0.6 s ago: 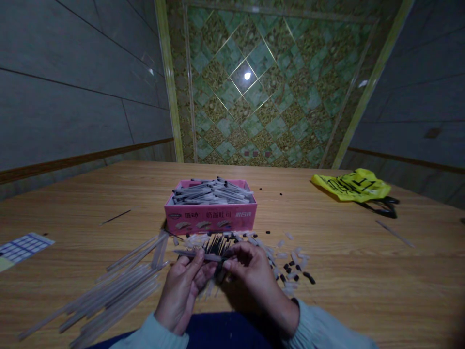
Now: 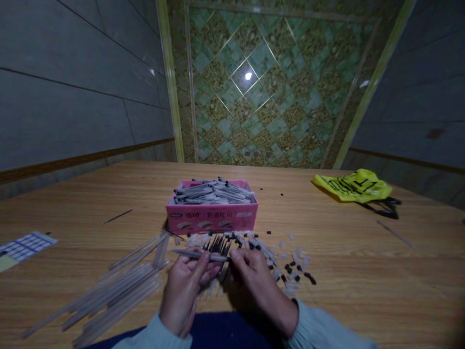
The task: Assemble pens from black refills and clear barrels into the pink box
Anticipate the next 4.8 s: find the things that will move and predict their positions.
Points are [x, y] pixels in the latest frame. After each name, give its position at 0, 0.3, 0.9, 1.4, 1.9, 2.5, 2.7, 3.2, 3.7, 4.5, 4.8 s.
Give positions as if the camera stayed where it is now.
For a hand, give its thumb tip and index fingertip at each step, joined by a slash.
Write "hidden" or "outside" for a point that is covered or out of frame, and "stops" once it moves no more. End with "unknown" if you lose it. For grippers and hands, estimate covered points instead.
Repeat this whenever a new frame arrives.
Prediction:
clear pen barrel: [201, 255] [200, 255] [200, 255] [201, 255] [201, 256] [201, 249] [205, 248] [207, 249] [219, 256] [224, 261] [224, 262]
small clear pen cap: hidden hidden hidden hidden hidden hidden hidden hidden [248, 234] [240, 249] [241, 250]
left hand: [213, 253]/[204, 251] [214, 253]/[205, 253] [214, 254]/[206, 252] [214, 254]/[206, 253] [213, 253]/[206, 253] [204, 250]/[207, 249] [206, 250]/[208, 259] [208, 253]/[211, 253] [217, 256]/[222, 263] [220, 260]/[223, 277] [222, 261]/[223, 279]
right hand: [229, 253]/[231, 272] [229, 256]/[235, 275] [228, 258]/[232, 269] [228, 257]/[233, 269] [227, 260]/[232, 272] [256, 249]/[251, 248] [255, 255]/[248, 253] [257, 259]/[251, 255] [249, 232]/[250, 229] [240, 247]/[236, 245] [240, 247]/[237, 253]

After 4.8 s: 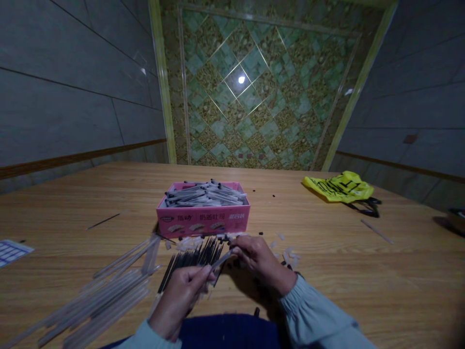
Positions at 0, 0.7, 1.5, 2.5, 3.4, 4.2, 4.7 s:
clear pen barrel: [216, 265] [215, 262] [225, 174] hidden hidden hidden hidden
black pen refill: hidden hidden hidden [222, 268] [222, 268] [229, 270] [234, 271]
left hand: [213, 264]/[215, 281] [212, 271]/[217, 266] [212, 271]/[221, 265] [161, 256]/[149, 257] unknown
right hand: [232, 249]/[229, 255] [234, 251]/[238, 261] [233, 179]/[234, 177] outside [218, 338]/[208, 340] [209, 281]/[204, 281] [238, 262]/[233, 253]

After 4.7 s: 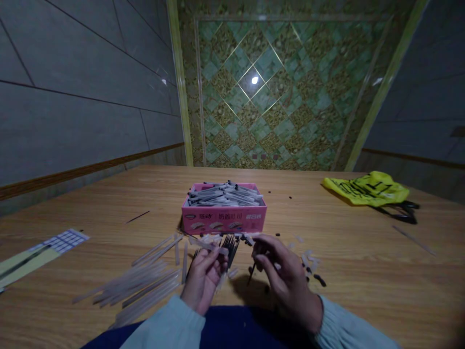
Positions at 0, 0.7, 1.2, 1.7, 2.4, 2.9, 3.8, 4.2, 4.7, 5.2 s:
clear pen barrel: [209, 247] [213, 253] [216, 252] [214, 260] [217, 261] [219, 261] stops
black pen refill: [254, 268] [247, 252] [216, 252] [213, 260] [216, 262] [218, 262] stops
left hand: [221, 249]/[218, 247] [221, 258]/[220, 251] [219, 257]/[221, 251] [222, 260]/[222, 252] [229, 262]/[229, 256] [234, 260]/[231, 258] stops
right hand: [258, 259]/[252, 250] [270, 251]/[270, 249] [255, 254]/[248, 251] [255, 273]/[254, 275] [246, 263]/[248, 258] [249, 267]/[247, 264] [249, 263]/[253, 279] [247, 264]/[252, 281] [247, 266]/[250, 277] [244, 269]/[253, 287]

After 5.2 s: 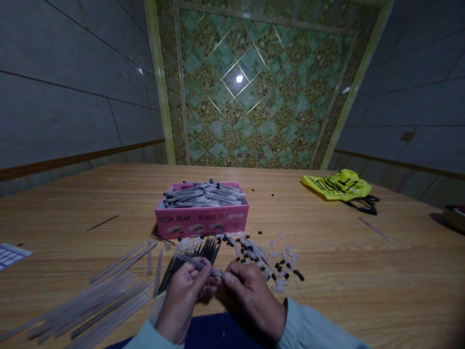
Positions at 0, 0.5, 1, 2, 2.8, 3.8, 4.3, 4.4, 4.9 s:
clear pen barrel: [201, 266] [194, 256] [208, 262] [218, 268] [219, 270] [220, 272] [228, 228] [233, 219] [222, 189]
black pen refill: [201, 266] [194, 256] [208, 262] [218, 268] [219, 270] [220, 272] [228, 228] [233, 219] hidden
left hand: [215, 263]/[209, 264] [203, 257]/[201, 244] [210, 262]/[212, 255] [216, 272]/[221, 267] [217, 269]/[217, 291] [211, 274]/[218, 279] [159, 266]/[156, 267] [159, 269]/[157, 268] [168, 252]/[169, 244]
right hand: [224, 272]/[234, 290] [255, 251]/[253, 250] [249, 255]/[250, 256] [240, 256]/[237, 258] [237, 265]/[228, 259] [231, 262]/[234, 277] [252, 232]/[247, 234] [256, 221]/[251, 225] [235, 193]/[232, 194]

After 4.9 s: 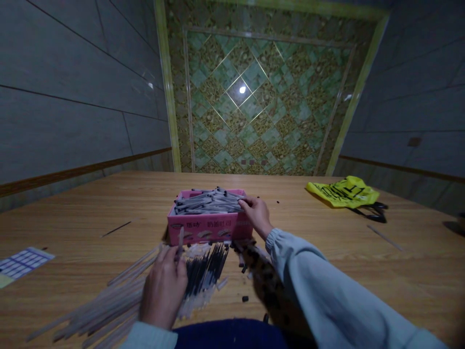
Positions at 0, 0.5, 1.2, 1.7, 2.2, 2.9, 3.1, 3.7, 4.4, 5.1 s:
clear pen barrel: [179, 248] [181, 245] [203, 259] [196, 257] [194, 257] [198, 259] [200, 261] [206, 264] [194, 257] [203, 265]
black pen refill: hidden hidden hidden hidden hidden [239, 260] [237, 262] [217, 265] [210, 265] [203, 265]
left hand: [179, 257]/[180, 249] [191, 252]/[191, 253] [212, 257]/[211, 261] [204, 255]/[204, 260] [203, 254]/[203, 258] [200, 260]/[202, 258] [204, 262]/[205, 259] [209, 265]/[210, 262] [195, 262]/[196, 257] [215, 263]/[210, 261]
right hand: [241, 201]/[239, 201] [239, 213]/[237, 212] [237, 275]/[233, 276] [224, 275]/[221, 275] [225, 281]/[223, 281] [243, 263]/[243, 258] [239, 266]/[239, 260] [229, 269]/[227, 261] [246, 294]/[241, 293] [232, 271]/[235, 262]

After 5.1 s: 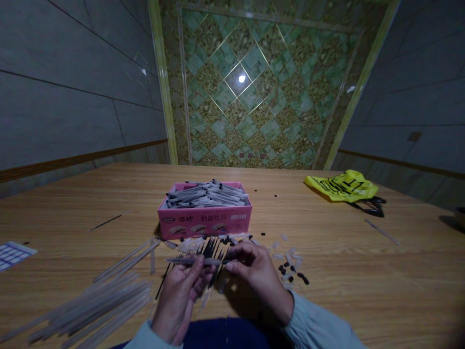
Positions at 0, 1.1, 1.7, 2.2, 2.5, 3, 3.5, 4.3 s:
small black end cap: [226, 261] [231, 251] [225, 260] [225, 261] [227, 260] [226, 260] [226, 260] hidden
left hand: [208, 259]/[203, 257] [205, 258]/[203, 256] [209, 259]/[201, 258] [210, 259]/[201, 260] [210, 259]/[203, 262] [210, 259]/[201, 259] [209, 260]/[200, 259] [211, 267]/[206, 266]
right hand: [226, 267]/[228, 258] [232, 252]/[230, 251] [228, 264]/[229, 259] [228, 264]/[228, 260] [229, 261]/[229, 256] [225, 263]/[230, 259] [227, 260]/[231, 257] [224, 263]/[228, 280]

